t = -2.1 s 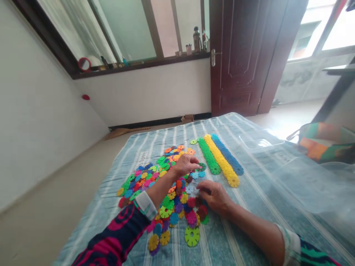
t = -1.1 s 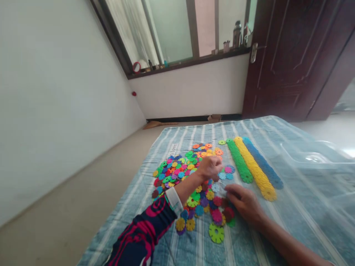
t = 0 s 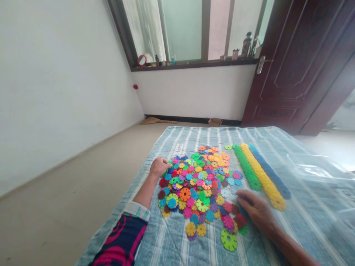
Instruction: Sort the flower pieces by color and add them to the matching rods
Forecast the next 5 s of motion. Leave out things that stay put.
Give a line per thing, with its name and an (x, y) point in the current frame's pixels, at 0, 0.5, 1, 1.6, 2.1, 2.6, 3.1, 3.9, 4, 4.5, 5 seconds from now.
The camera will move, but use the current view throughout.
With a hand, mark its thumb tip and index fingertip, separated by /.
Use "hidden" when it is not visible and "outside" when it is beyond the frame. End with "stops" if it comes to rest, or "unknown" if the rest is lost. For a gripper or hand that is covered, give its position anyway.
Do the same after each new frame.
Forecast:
green flower piece: (170, 163) (181, 159) (237, 190) (260, 183) (259, 183) stops
left hand: (170, 165)/(168, 166) (180, 160)/(178, 163) (233, 189)/(231, 195) (255, 181)/(253, 183) (257, 184)/(251, 176) (258, 183)/(253, 178) (202, 167)/(200, 170) (167, 171)/(165, 171) (167, 171)/(165, 170) (167, 169)/(164, 169) (170, 172)/(167, 172)
right hand: (238, 198)/(235, 197) (239, 198)/(236, 196) (241, 198)/(243, 208) (237, 209)/(244, 218) (235, 208)/(244, 217) (235, 208)/(242, 218) (235, 210)/(239, 222) (233, 203)/(237, 213) (232, 202)/(237, 211) (232, 199)/(236, 209) (234, 206)/(238, 216)

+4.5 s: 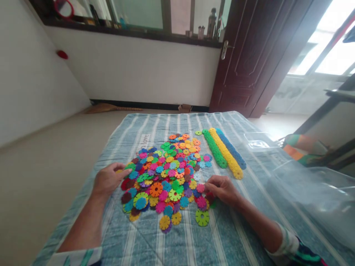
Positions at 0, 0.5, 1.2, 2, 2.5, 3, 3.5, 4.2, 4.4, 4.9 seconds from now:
green flower piece: (130, 167) (132, 172) (192, 185) (227, 162) (223, 165) (223, 165) (223, 165) (223, 165) (223, 165) hidden
green flower piece: hidden hidden hidden hidden (130, 169) (132, 171) (132, 168) (194, 183) (194, 184) (226, 163)
left hand: (129, 170)/(125, 170) (134, 172)/(130, 173) (189, 183)/(189, 187) (147, 159)/(146, 158) (119, 166)/(117, 167) (133, 173)/(127, 176) (130, 167)/(125, 169) (193, 187)/(191, 191) (194, 186)/(191, 191) (175, 170)/(174, 173)
right hand: (203, 185)/(208, 192) (206, 190)/(209, 198) (193, 185)/(192, 187) (232, 160)/(233, 165) (229, 162)/(226, 160) (221, 167)/(220, 166) (213, 170)/(213, 173) (200, 181)/(195, 186) (199, 185)/(193, 188) (231, 161)/(230, 167)

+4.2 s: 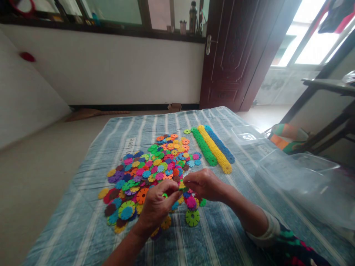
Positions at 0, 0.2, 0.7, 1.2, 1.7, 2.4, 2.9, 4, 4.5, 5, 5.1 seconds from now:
green flower piece: (182, 185) (181, 187) (215, 160) (212, 165) stops
blue flower piece: hidden hidden hidden (197, 157) (197, 157) (198, 154) (225, 149) (233, 161) stops
left hand: (180, 190)/(178, 194) (181, 189)/(178, 194) (160, 175)/(161, 178) (127, 168)/(126, 169) (113, 173)/(112, 175) (114, 174)/(113, 176) stops
right hand: (188, 183)/(183, 189) (187, 188)/(180, 191) (219, 158)/(219, 164) (212, 158)/(210, 155) (195, 167)/(195, 165) (199, 157)/(198, 155) (227, 147)/(225, 148) (234, 160)/(234, 153) (233, 161)/(233, 156) (212, 152)/(211, 151) (199, 154)/(197, 154)

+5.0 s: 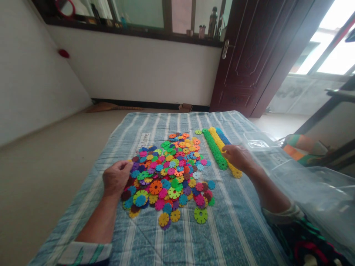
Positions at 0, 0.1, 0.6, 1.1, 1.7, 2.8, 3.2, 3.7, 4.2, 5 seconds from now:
blue flower piece: hidden hidden (190, 153) (209, 151) (243, 163) (244, 167) stops
left hand: (132, 163)/(130, 165) (131, 164)/(130, 165) (131, 163)/(130, 165) (131, 163)/(130, 164) (132, 163)/(130, 163) (133, 165)/(133, 168) (134, 165)/(133, 167) (136, 165)/(135, 167) (140, 164)/(138, 167) (174, 180)/(178, 171)
right hand: (223, 154)/(221, 153) (210, 154)/(208, 154) (194, 157)/(191, 158) (210, 149)/(207, 151) (244, 160)/(241, 162) (172, 193)/(171, 186) (183, 196)/(182, 194) (191, 181)/(190, 183) (184, 186)/(186, 188) (185, 187)/(186, 191)

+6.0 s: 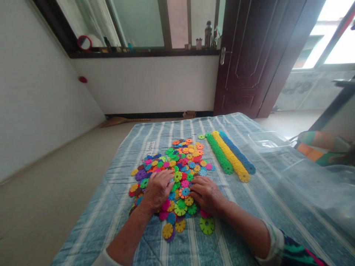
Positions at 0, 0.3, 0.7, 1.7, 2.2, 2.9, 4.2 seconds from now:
left hand: (172, 182)/(176, 177) (171, 183)/(175, 178) (170, 182)/(174, 178) (177, 186)/(182, 177) (176, 184)/(179, 178) (172, 183)/(175, 176) (173, 171)/(173, 172)

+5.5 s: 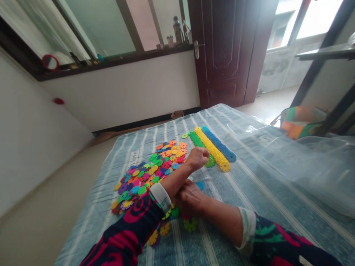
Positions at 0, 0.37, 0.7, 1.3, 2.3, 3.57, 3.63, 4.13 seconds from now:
lime green flower piece: (209, 159) (212, 160) (209, 160) (184, 136) stops
left hand: (206, 160)/(210, 160) (208, 160)/(212, 161) (203, 160)/(207, 161) (183, 134)/(180, 134) (184, 132)/(181, 132) (184, 134)/(182, 135) (185, 134)/(182, 134) (181, 140)/(181, 140)
right hand: (173, 198)/(168, 196) (174, 198)/(167, 196) (173, 197)/(171, 197) (172, 198)/(174, 199) (168, 203)/(173, 200) (172, 201)/(173, 200) stops

